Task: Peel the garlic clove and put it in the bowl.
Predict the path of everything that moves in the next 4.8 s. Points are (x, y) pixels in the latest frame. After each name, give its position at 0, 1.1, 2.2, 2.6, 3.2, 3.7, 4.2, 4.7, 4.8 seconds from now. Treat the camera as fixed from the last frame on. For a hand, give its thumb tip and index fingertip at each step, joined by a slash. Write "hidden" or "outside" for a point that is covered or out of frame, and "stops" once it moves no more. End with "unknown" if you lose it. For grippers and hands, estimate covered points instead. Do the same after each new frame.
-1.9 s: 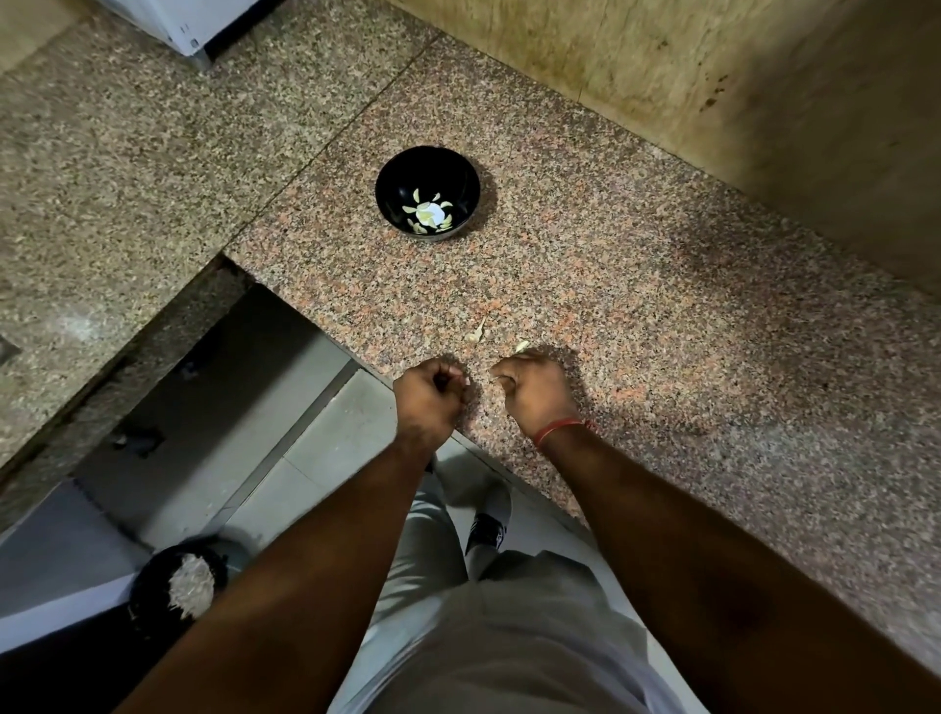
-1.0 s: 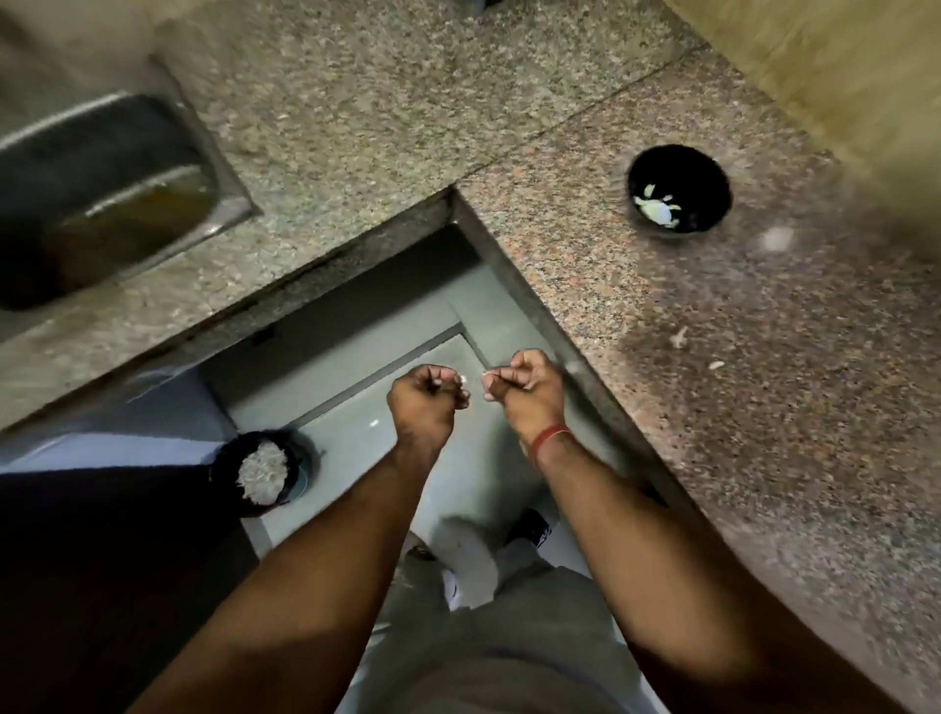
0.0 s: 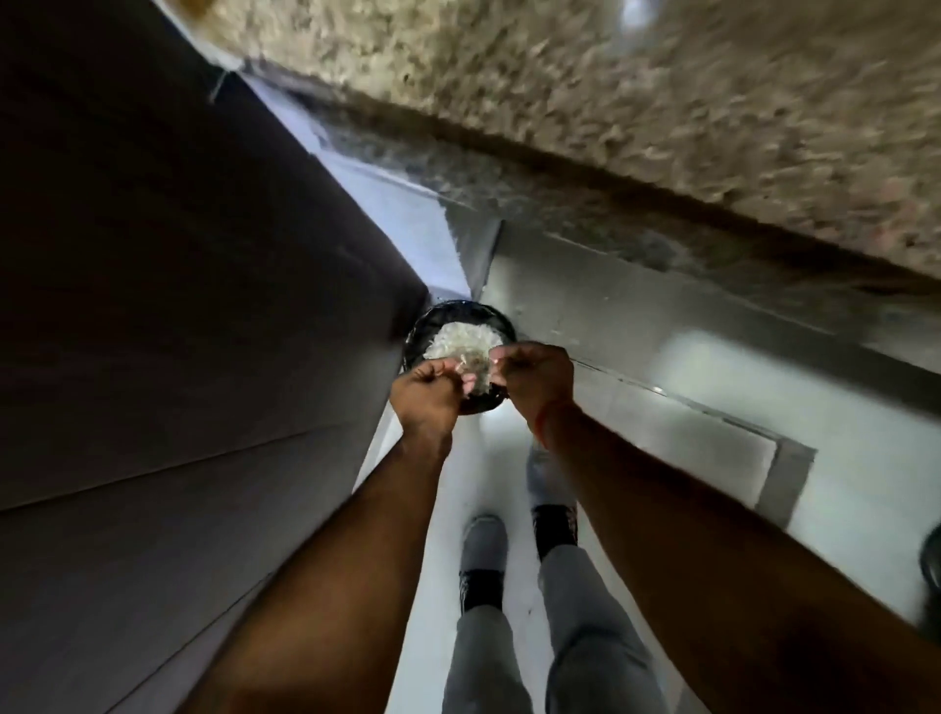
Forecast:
bunch of papery garlic skins: (466, 371) (453, 344) hidden hidden hidden hidden hidden hidden hidden
left hand: (459, 381)/(464, 370) (426, 357)/(448, 354) unknown
right hand: (499, 373)/(487, 363) (474, 392)/(468, 357) unknown

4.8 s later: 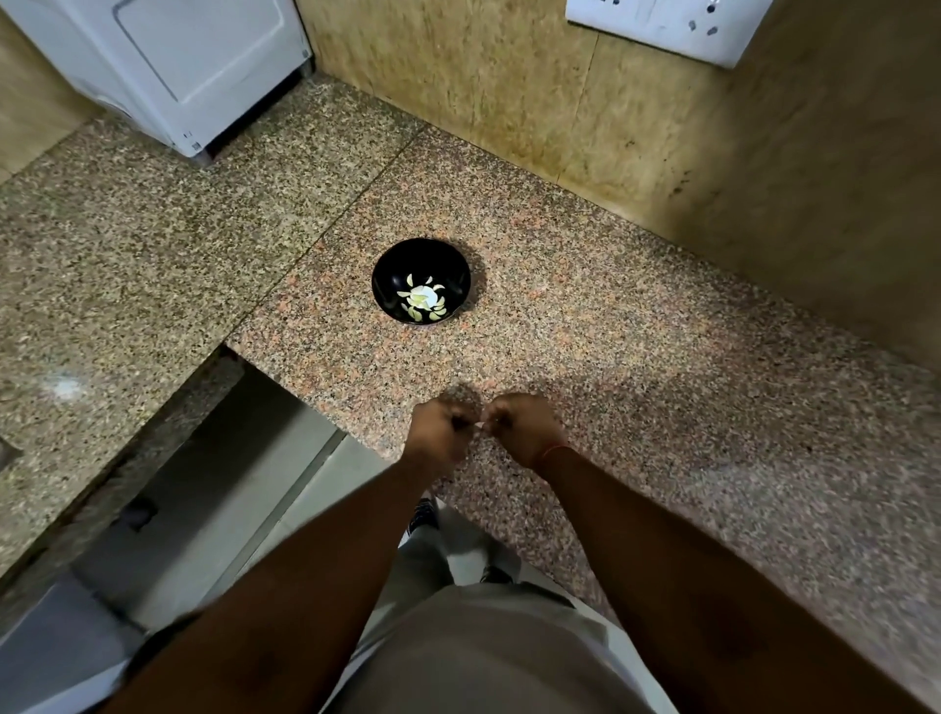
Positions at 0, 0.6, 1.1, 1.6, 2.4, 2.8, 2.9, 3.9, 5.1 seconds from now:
small garlic clove: (479, 424) (486, 422) (481, 420) (472, 424) (482, 475) (470, 486) (471, 484) (479, 465) (475, 463)
left hand: (466, 429)/(479, 426) (478, 433)/(477, 434) (459, 418)/(467, 419) (463, 432)/(465, 435) (469, 477)/(477, 484) (463, 483)/(461, 485) (460, 483)/(462, 485) (474, 474)/(479, 478) (462, 472)/(459, 468)
right hand: (493, 424)/(484, 429) (489, 434)/(490, 422) (494, 425)/(493, 411) (505, 423)/(501, 407) (495, 482)/(489, 490) (490, 479)/(482, 483) (491, 478)/(481, 479) (493, 468)/(483, 474) (494, 467)/(484, 469)

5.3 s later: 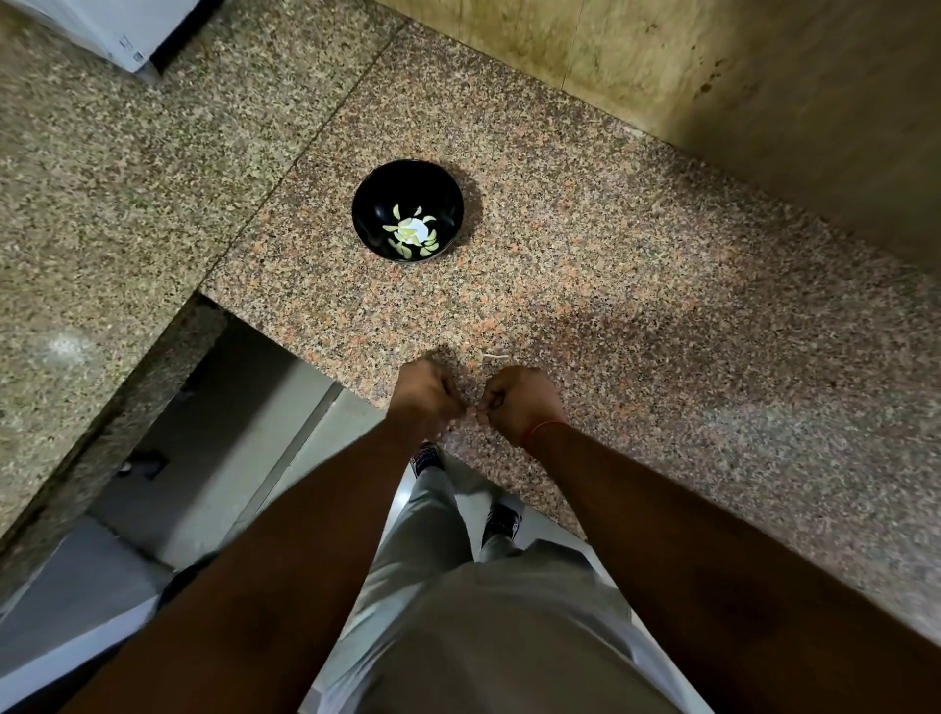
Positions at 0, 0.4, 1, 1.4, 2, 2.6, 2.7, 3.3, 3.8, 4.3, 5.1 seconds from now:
small garlic clove: (476, 408) (481, 404) (482, 411) (481, 410) (487, 407) (486, 404) (485, 406) (493, 385) (500, 412) (495, 422) (492, 422)
left hand: (457, 414)/(455, 408) (462, 414)/(474, 410) (470, 417)/(474, 424) (475, 415)/(467, 424) (472, 414)/(464, 424) (473, 412)/(484, 410) (474, 415)/(482, 412) (482, 396)/(488, 389) (494, 418)/(496, 420) (484, 426)/(483, 432) (489, 419)/(475, 430)
right hand: (495, 410)/(485, 414) (494, 408)/(489, 414) (502, 411)/(489, 418) (502, 411)/(489, 418) (498, 405)/(491, 411) (499, 403)/(484, 402) (500, 404)/(485, 407) (510, 386)/(502, 382) (506, 417)/(500, 411) (509, 420)/(501, 431) (514, 432)/(506, 433)

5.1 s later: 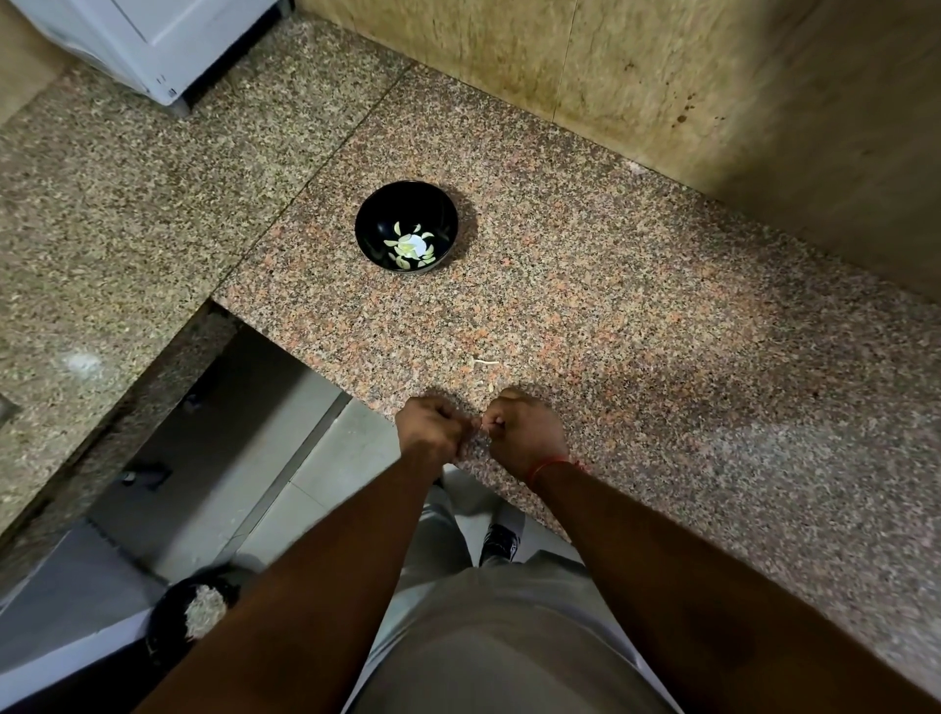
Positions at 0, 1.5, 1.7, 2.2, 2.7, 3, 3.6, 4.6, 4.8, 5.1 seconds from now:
small garlic clove: (481, 424) (487, 413) (489, 410) (484, 398) (490, 397) (491, 409) (492, 418) (495, 406) stops
left hand: (479, 421)/(465, 432) (481, 411)/(479, 418) (479, 409)/(481, 414) (476, 402)/(479, 411) (463, 402)/(472, 410) (472, 413)/(480, 420) (483, 430)/(485, 428) (481, 409)/(485, 418) stops
right hand: (502, 434)/(494, 434) (493, 420)/(493, 408) (493, 420)/(493, 407) (493, 413)/(491, 398) (499, 406)/(495, 397) (503, 415)/(497, 408) (501, 425)/(494, 419) (501, 415)/(496, 407) stops

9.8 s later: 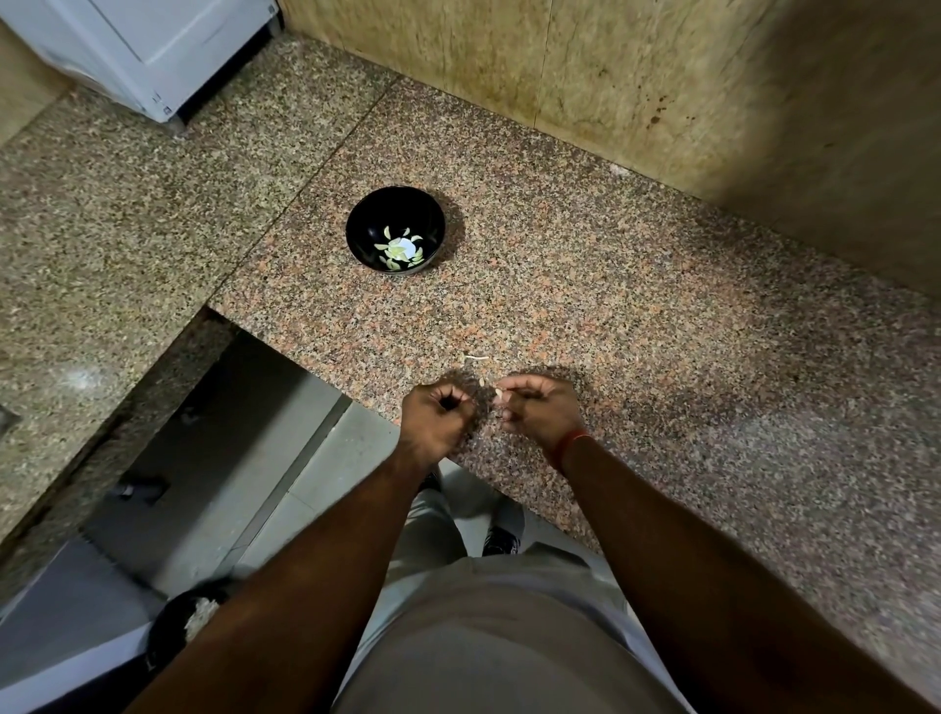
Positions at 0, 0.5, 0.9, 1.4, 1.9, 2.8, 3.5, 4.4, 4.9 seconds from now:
small garlic clove: (498, 393) (521, 399) hidden hidden hidden (516, 388) (516, 388) hidden hidden
bunch of papery garlic skins: (468, 406) (454, 419) (438, 417) (429, 416) (426, 418) (418, 430) (420, 435) (150, 655) (132, 683)
left hand: (469, 413)/(474, 411) (455, 423)/(462, 426) (438, 425)/(446, 423) (428, 421)/(432, 418) (426, 420)/(428, 424) (415, 429)/(420, 429) (410, 433)/(414, 434) (148, 664)/(152, 659) (129, 690)/(126, 688)
right hand: (507, 403)/(503, 391) (520, 405)/(510, 396) (507, 423)/(491, 393) (491, 393)/(470, 363) (486, 413)/(464, 384) (458, 424)/(455, 398) (445, 429)/(433, 427) (151, 637)/(151, 617) (135, 661)/(124, 660)

